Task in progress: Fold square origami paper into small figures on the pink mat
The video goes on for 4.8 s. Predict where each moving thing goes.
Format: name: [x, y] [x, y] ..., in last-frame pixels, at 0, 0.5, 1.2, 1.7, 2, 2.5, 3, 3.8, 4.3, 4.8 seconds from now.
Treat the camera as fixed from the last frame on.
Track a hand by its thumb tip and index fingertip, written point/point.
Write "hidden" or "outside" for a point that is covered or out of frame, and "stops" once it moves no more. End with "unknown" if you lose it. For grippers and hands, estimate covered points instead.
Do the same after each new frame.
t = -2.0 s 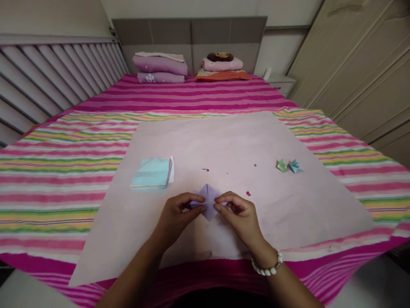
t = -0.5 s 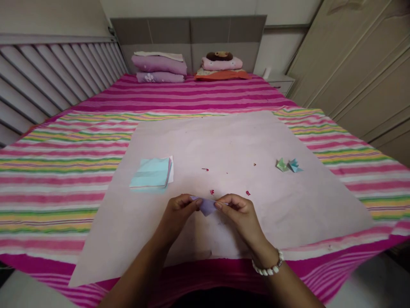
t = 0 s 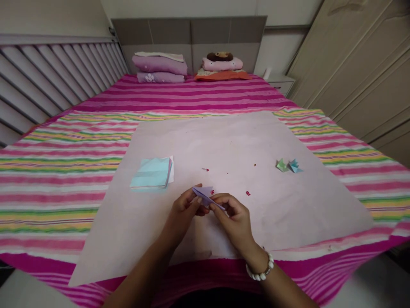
purple origami paper: [206, 196] [206, 205] [208, 204] [206, 202] [207, 201] [206, 199] [206, 198] [204, 203] [205, 204] [208, 202]
left hand: [204, 197]/[202, 186] [204, 199]/[206, 188] [210, 209]/[209, 190] [211, 214]/[208, 190] [205, 208]/[204, 187] [203, 204]/[205, 193] [202, 201]/[204, 188] [203, 200]/[207, 200] [205, 201]/[207, 205] [206, 204]/[205, 183]
right hand: [213, 204]/[213, 205] [213, 202]/[205, 201] [210, 207]/[213, 209] [209, 203]/[210, 206] [213, 203]/[212, 205] [209, 202]/[211, 204] [214, 203]/[211, 206] [213, 207]/[207, 198] [213, 211]/[210, 208] [214, 205]/[218, 206]

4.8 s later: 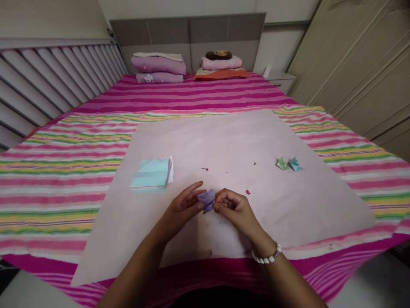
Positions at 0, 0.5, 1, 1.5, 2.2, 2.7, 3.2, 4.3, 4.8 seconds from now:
left hand: [205, 204]/[204, 182] [210, 206]/[211, 205] [207, 200]/[204, 188] [209, 197]/[208, 204] [208, 195]/[204, 205] [207, 199]/[206, 207] [207, 202]/[203, 192] [203, 204]/[210, 204] [212, 207]/[208, 197]
right hand: [213, 204]/[217, 205] [210, 206]/[215, 206] [207, 208]/[210, 209] [203, 209]/[207, 213] [203, 211]/[209, 208] [211, 201]/[216, 204] [212, 203]/[213, 193] [215, 204]/[216, 203] [211, 204]/[212, 196]

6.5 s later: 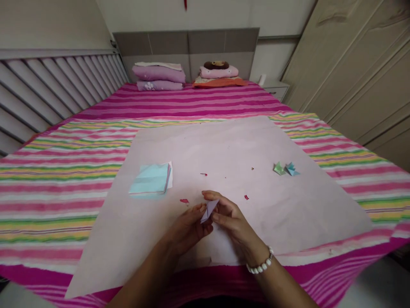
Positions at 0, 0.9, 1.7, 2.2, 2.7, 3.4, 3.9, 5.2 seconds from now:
left hand: [206, 205]/[209, 206] [206, 206]/[207, 205] [209, 207]/[205, 203] [200, 194]/[204, 205] [204, 200]/[207, 193] [207, 209]/[211, 199] [202, 210]/[197, 201] [213, 217]/[210, 217]
right hand: [212, 215]/[208, 198] [211, 208]/[210, 204] [210, 207]/[211, 211] [211, 207]/[211, 211] [214, 204]/[211, 210] [208, 211]/[207, 209] [212, 211]/[208, 206] [209, 205]/[211, 208]

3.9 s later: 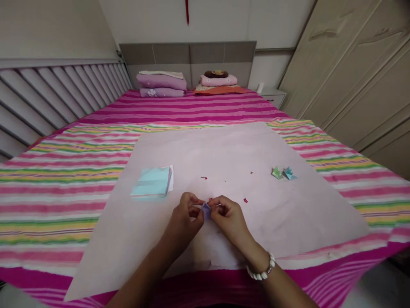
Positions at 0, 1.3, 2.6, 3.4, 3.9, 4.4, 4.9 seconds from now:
left hand: [202, 212]/[198, 203] [213, 219]/[210, 219] [204, 207]/[208, 214] [203, 202]/[201, 215] [203, 201]/[198, 215] [205, 209]/[208, 202] [208, 211]/[213, 207]
right hand: [211, 212]/[208, 208] [209, 206]/[210, 210] [210, 210]/[212, 205] [211, 204]/[213, 210] [208, 212]/[207, 205] [209, 207]/[208, 207] [211, 207]/[210, 212]

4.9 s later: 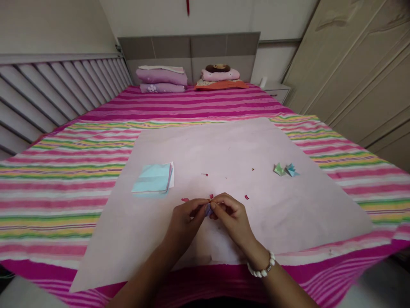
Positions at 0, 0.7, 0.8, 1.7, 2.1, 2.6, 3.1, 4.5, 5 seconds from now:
purple origami paper: [208, 209] [207, 208] [205, 205] [208, 200] stops
left hand: [209, 208]/[214, 203] [208, 205]/[209, 202] [205, 203]/[207, 200] [207, 202]/[202, 200] [205, 205]/[203, 194] [201, 200]/[206, 196] [202, 203]/[206, 198] [206, 205]/[204, 195] [204, 206]/[209, 198]
right hand: [212, 203]/[210, 208] [214, 201]/[212, 207] [212, 202]/[209, 201] [215, 201]/[213, 200] [220, 202]/[216, 202] [220, 201]/[215, 200] [213, 203]/[210, 194] [216, 202]/[214, 196] [213, 205]/[213, 197]

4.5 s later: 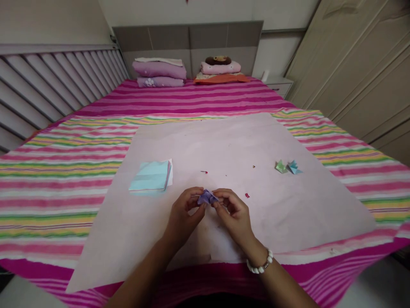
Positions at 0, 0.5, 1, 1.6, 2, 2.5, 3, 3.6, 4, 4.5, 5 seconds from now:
purple origami paper: [207, 198] [208, 200] [207, 202] [208, 201] [206, 205] [206, 207] [205, 205] [205, 210] [206, 211] [206, 208] [208, 207]
left hand: [205, 204]/[203, 194] [204, 206]/[208, 197] [205, 209]/[209, 202] [205, 207]/[207, 198] [206, 203]/[207, 199] [208, 205]/[206, 196] [202, 197]/[210, 209] [208, 211]/[206, 211] [204, 206]/[207, 207] [208, 209]/[201, 197] [207, 211]/[211, 208]
right hand: [216, 202]/[214, 195] [212, 204]/[213, 197] [211, 205]/[205, 199] [214, 206]/[210, 193] [211, 203]/[206, 198] [209, 204]/[209, 199] [209, 205]/[208, 204] [208, 212]/[208, 205] [212, 209]/[212, 209] [207, 208]/[212, 197] [208, 211]/[213, 209]

